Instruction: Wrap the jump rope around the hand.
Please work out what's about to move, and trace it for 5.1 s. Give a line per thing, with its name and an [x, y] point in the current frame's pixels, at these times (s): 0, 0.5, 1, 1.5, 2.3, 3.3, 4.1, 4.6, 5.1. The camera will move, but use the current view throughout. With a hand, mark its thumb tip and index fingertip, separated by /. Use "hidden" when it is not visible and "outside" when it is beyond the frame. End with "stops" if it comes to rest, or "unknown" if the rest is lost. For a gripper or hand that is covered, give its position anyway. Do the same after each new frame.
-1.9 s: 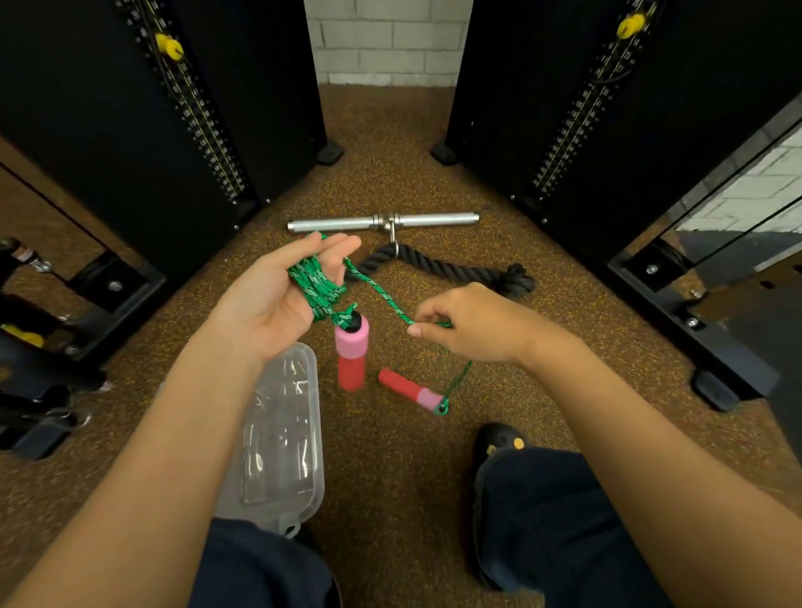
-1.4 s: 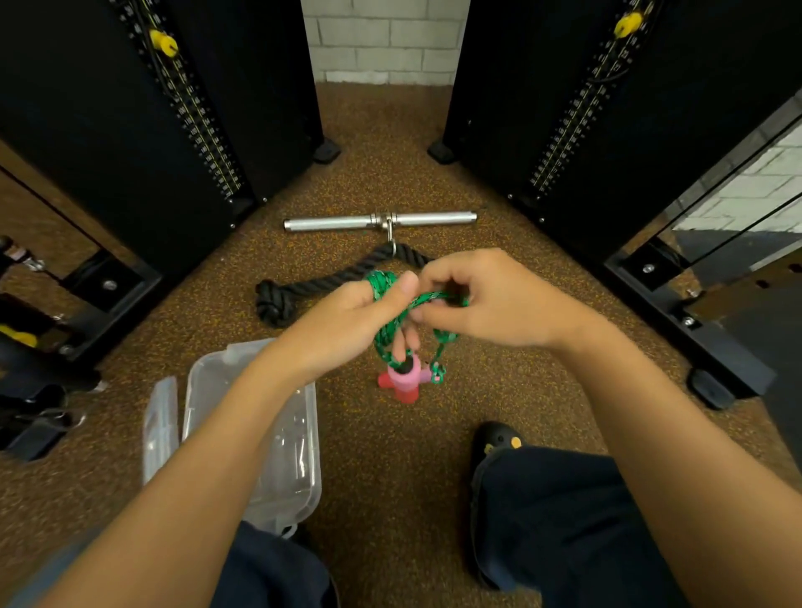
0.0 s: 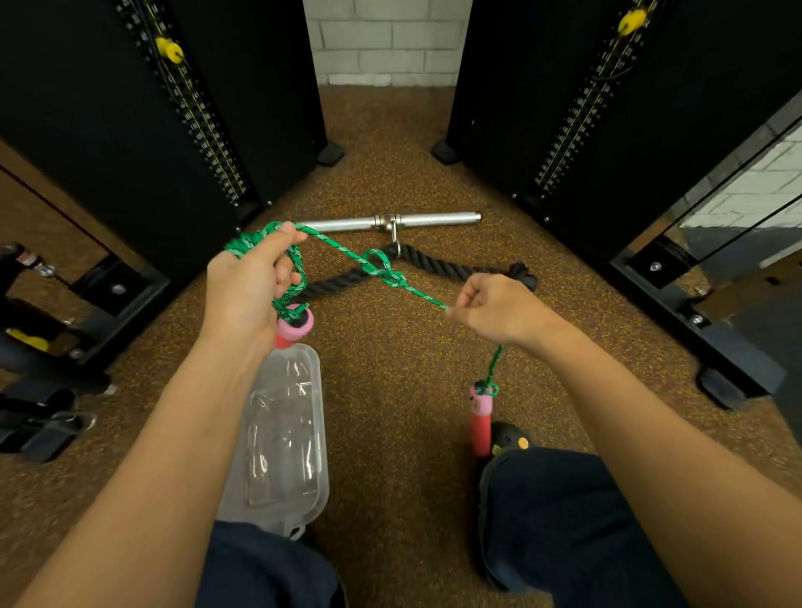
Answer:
green jump rope with pink and red handles: [291, 273] [333, 273] [378, 279] [369, 273] [365, 270] [368, 276] [333, 278] [353, 265] [376, 283]
left hand: [289, 223]/[308, 235] [368, 265]/[348, 292] [413, 296]/[402, 273] [401, 294]/[408, 256] [410, 297]/[409, 255] [419, 306]/[409, 252] [324, 217]/[324, 209] [391, 292]/[404, 253] [417, 306]/[406, 277]
right hand: [442, 309]/[455, 311] [415, 289]/[419, 294] [413, 291]/[409, 302] [412, 290]/[408, 289] [405, 283]/[405, 284] [409, 299]/[413, 293] [400, 297]/[404, 310] [413, 303]/[419, 304] [410, 301]/[414, 311]

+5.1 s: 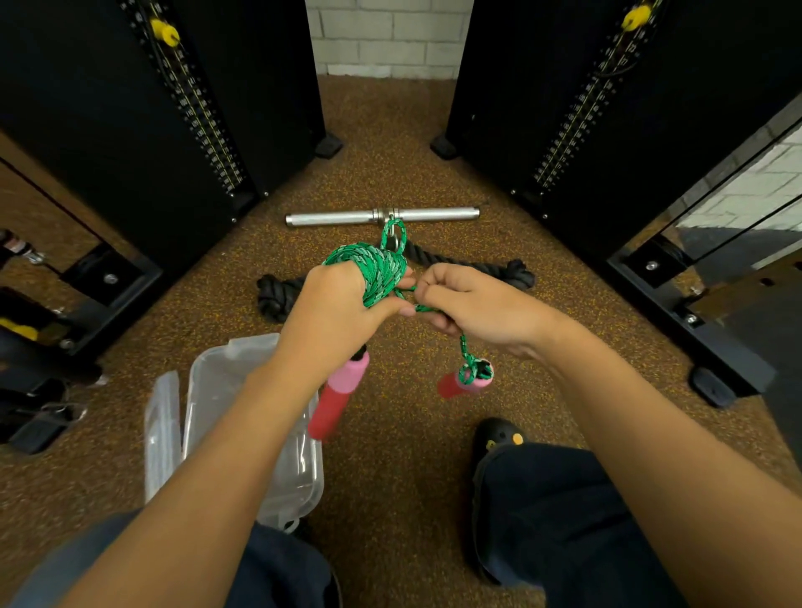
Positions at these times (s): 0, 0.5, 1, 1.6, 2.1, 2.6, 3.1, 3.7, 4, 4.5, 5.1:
green jump rope with pink and red handles: [376, 276] [363, 268] [302, 240] [384, 290] [375, 288] [362, 283] [311, 248] [367, 285] [368, 290] [318, 277] [346, 271]
left hand: [417, 300]/[406, 270] [390, 268]/[372, 277] [341, 246]/[339, 211] [414, 311]/[411, 303] [367, 247]/[362, 277] [364, 242]/[361, 260] [337, 232]/[351, 238] [422, 277]/[364, 320] [413, 305]/[365, 320] [351, 280]/[342, 300] [379, 260]/[391, 274]
right hand: [410, 295]/[414, 305] [422, 284]/[427, 295] [427, 289]/[432, 293] [421, 278]/[415, 274] [407, 293]/[429, 266] [397, 293]/[406, 294] [480, 224]/[487, 224] [482, 237]/[472, 259] [456, 238]/[450, 254] [462, 323]/[480, 325] [410, 356]/[397, 351]

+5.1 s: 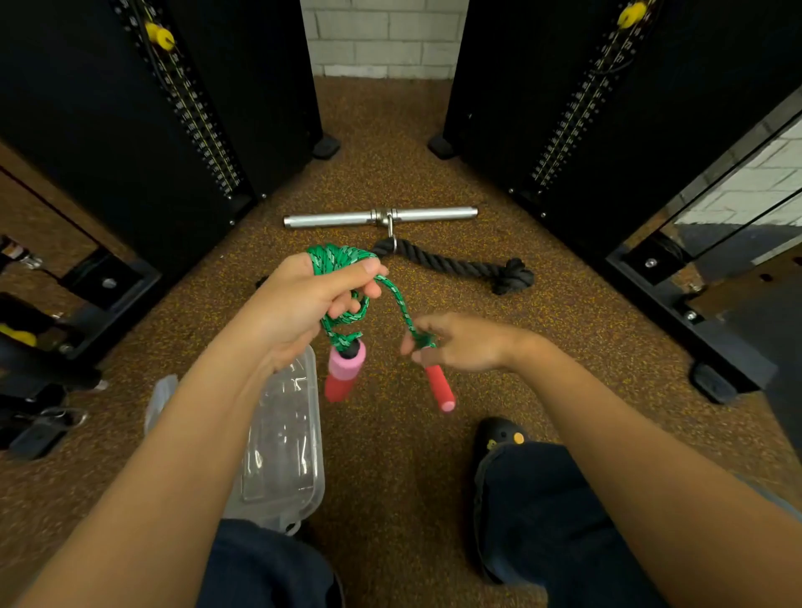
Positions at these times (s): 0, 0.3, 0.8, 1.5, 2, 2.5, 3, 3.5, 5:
green jump rope with pink and red handles: [343, 273] [324, 298] [355, 261] [372, 271] [371, 268] [364, 261] [334, 245] [377, 284] [346, 274]
left hand: [377, 262]/[388, 275] [368, 322]/[348, 321] [312, 196]/[354, 196] [413, 278]/[428, 271] [410, 301]/[400, 297] [390, 282]/[415, 252] [353, 235]/[367, 211] [420, 316]/[381, 317] [348, 239]/[350, 227]
right hand: [409, 357]/[396, 352] [424, 292]/[417, 307] [406, 301]/[420, 309] [408, 310]/[398, 329] [411, 287]/[413, 297] [416, 287]/[423, 294] [419, 295]/[422, 308] [403, 305]/[417, 311] [418, 298]/[430, 303]

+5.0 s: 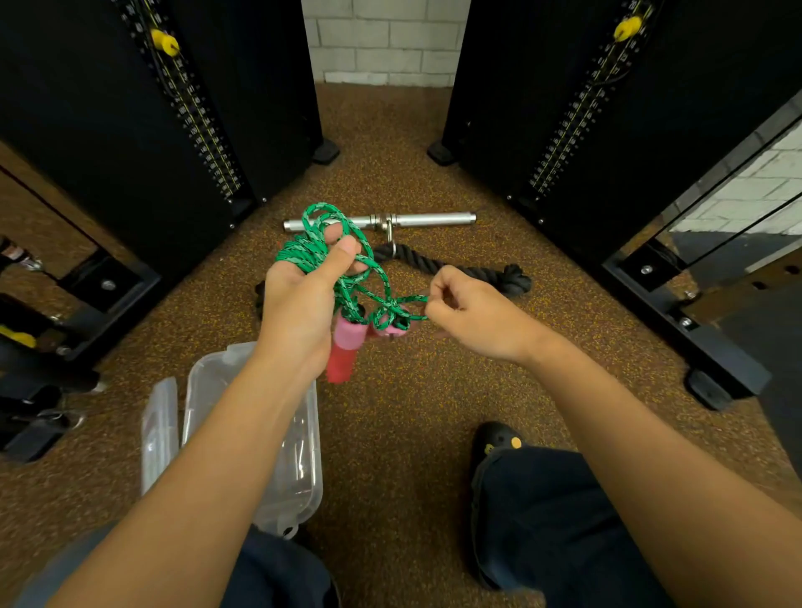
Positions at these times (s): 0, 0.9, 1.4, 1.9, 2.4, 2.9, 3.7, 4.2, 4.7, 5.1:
green jump rope with pink and red handles: [348, 278] [354, 285] [334, 257] [353, 292] [340, 298] [380, 323] [369, 351] [365, 320] stops
left hand: [351, 244]/[353, 232] [352, 236]/[362, 238] [357, 249]/[368, 252] [379, 296]/[340, 318] [370, 299]/[328, 323] [410, 293]/[415, 296] [420, 327]/[428, 350] [405, 299]/[406, 317] [398, 308]/[400, 320] [399, 302]/[420, 299]
right hand: [419, 302]/[431, 307] [386, 317]/[388, 273] [453, 256]/[449, 213] [557, 200]/[586, 156] [585, 196]/[587, 146] [469, 326]/[472, 301] [441, 249]/[441, 276] [417, 299]/[410, 301] [456, 224]/[466, 248] [396, 296]/[383, 271]

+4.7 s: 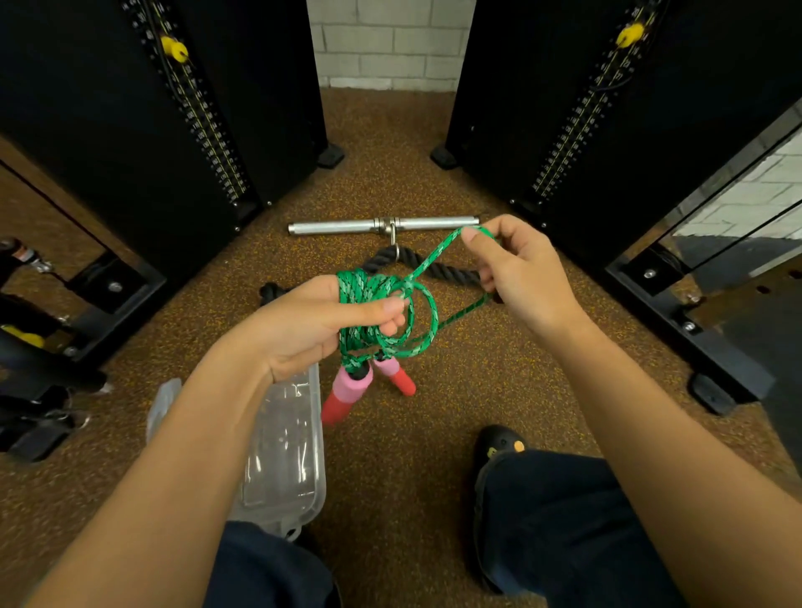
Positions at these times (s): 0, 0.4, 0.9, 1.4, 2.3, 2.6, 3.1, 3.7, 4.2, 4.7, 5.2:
green jump rope with pink and red handles: [368, 321] [371, 323] [373, 304] [389, 320] [378, 306] [378, 300] [356, 280] [397, 319] [371, 283] [393, 330] [394, 330]
left hand: [403, 311]/[406, 323] [404, 305]/[425, 302] [393, 276]/[417, 284] [413, 298]/[450, 289] [407, 288]/[430, 277] [400, 272]/[419, 249] [381, 261]/[391, 232] [438, 293]/[448, 332] [380, 250]/[402, 232] [434, 282]/[428, 349] [416, 284]/[417, 307]
right hand: [460, 228]/[470, 252] [402, 299]/[388, 274] [406, 271]/[383, 238] [422, 292]/[385, 293] [400, 299]/[414, 327] [402, 295]/[418, 325] [418, 336]/[404, 346] [426, 281]/[434, 281] [395, 328]/[398, 336] [408, 317]/[424, 299] [407, 266]/[361, 280]

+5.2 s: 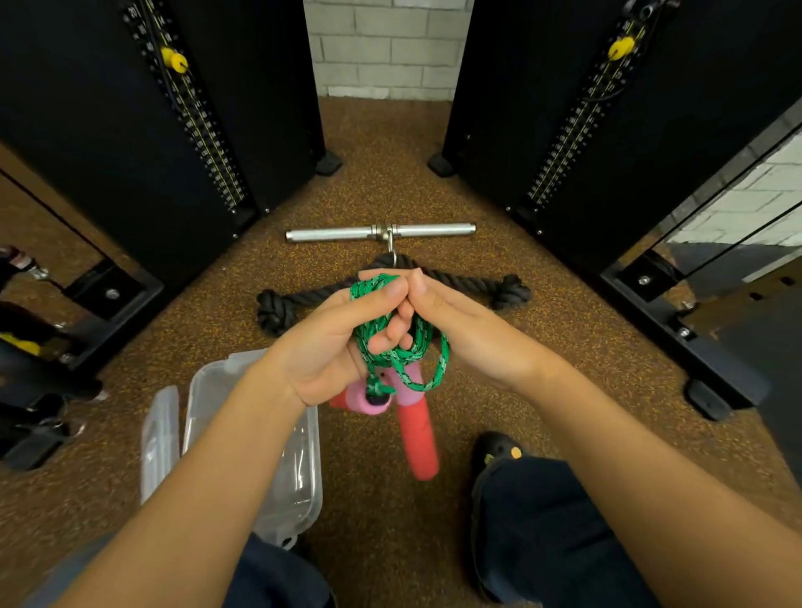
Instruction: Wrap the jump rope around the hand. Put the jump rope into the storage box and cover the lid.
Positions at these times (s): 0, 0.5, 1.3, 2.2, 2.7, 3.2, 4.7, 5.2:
green jump rope with pink and red handles: [388, 338] [371, 333] [385, 319] [379, 279] [289, 285] [69, 283] [268, 425] [265, 424]
left hand: [409, 293]/[411, 316] [403, 312]/[416, 322] [412, 302]/[411, 305] [386, 315]/[376, 244] [300, 328]/[282, 245] [190, 437]/[160, 330] [275, 457]/[265, 452] [269, 460]/[237, 458]
right hand: [401, 275]/[357, 288] [397, 279]/[374, 316] [380, 263]/[371, 279] [378, 236]/[386, 250] [271, 249]/[290, 241] outside [251, 404]/[269, 395] [264, 398]/[290, 396]

